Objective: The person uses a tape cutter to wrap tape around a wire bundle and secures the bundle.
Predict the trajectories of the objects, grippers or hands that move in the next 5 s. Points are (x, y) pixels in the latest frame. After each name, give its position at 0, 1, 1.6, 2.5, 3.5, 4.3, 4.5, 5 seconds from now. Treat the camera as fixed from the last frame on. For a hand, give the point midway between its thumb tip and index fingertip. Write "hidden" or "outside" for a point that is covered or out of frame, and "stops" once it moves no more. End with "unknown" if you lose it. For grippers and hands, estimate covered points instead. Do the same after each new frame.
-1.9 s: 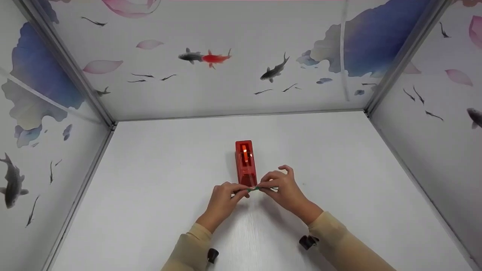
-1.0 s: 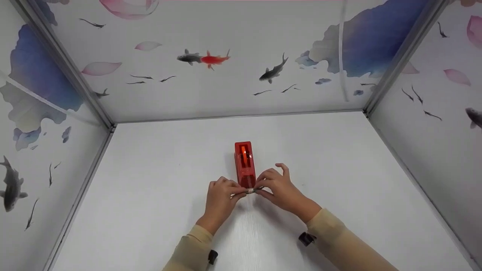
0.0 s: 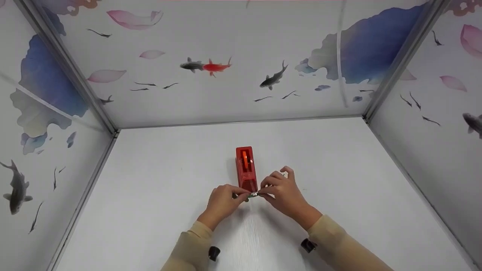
left hand: (253, 195) (252, 193) (252, 191) (251, 187) (252, 175) stops
right hand: (262, 194) (259, 193) (261, 191) (258, 190) (255, 188) (254, 188) (253, 190) (254, 194)

